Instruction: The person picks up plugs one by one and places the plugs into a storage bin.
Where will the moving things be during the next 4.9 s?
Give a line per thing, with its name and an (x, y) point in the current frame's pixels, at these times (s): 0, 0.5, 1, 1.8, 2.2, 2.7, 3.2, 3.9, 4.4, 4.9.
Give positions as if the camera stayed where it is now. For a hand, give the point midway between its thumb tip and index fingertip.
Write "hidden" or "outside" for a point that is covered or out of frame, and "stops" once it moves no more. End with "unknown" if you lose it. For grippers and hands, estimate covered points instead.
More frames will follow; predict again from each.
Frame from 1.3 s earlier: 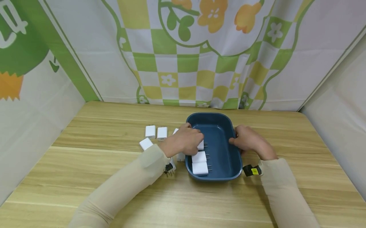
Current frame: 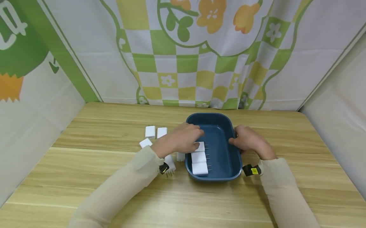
left hand: (196, 140) (191, 136) (184, 133) (168, 131) (158, 127) (149, 127) stops

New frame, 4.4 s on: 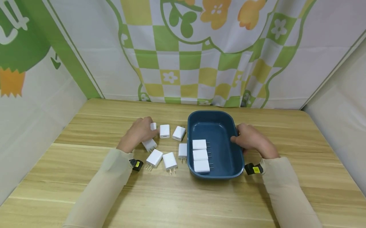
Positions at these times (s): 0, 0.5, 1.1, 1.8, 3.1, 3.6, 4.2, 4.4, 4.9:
white charger plug: (153, 127) (153, 125) (159, 123) (173, 119) (201, 128) (202, 133) (201, 134) stops
left hand: (151, 127) (150, 125) (157, 122) (171, 120) (197, 129) (197, 132) (196, 134) stops

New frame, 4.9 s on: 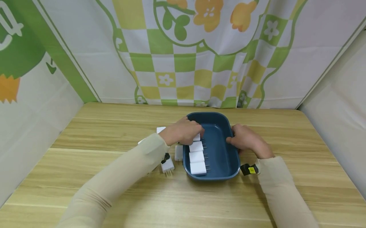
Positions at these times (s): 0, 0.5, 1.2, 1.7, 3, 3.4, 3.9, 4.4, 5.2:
left hand: (192, 138) (193, 138) (198, 141) (198, 143) (189, 124) (179, 119) (166, 123) (161, 126) (161, 132)

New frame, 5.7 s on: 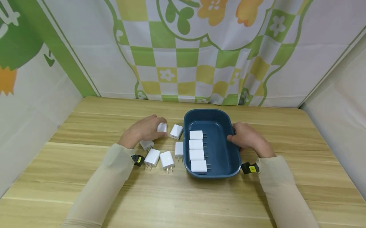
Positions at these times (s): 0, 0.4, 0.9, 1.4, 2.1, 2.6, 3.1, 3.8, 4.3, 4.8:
white charger plug: (162, 128) (161, 128) (161, 127) (160, 126) (163, 121) (175, 116) (192, 116) (201, 121) (201, 124) (201, 125)
left hand: (163, 129) (159, 129) (159, 126) (157, 126) (161, 121) (172, 117) (187, 116) (196, 121) stops

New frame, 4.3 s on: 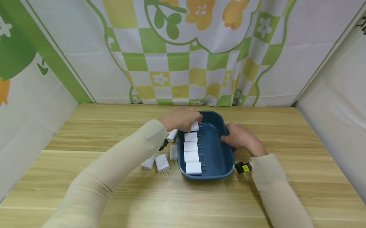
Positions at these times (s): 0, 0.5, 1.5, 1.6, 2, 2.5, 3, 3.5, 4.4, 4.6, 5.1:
left hand: (190, 125) (189, 126) (190, 126) (190, 127) (190, 127) (189, 127) (189, 128) (190, 127) (179, 131) (178, 135) (175, 134)

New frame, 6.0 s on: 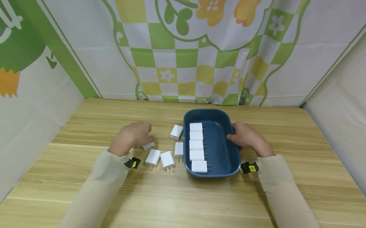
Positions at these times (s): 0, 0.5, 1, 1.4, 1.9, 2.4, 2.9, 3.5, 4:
white charger plug: (148, 145) (148, 145) (152, 135) (152, 134) (157, 129) (178, 118) (207, 116) (219, 122) (217, 124)
left hand: (148, 136) (149, 138) (150, 137) (147, 137) (153, 130) (174, 120) (200, 116) (213, 120) (210, 121)

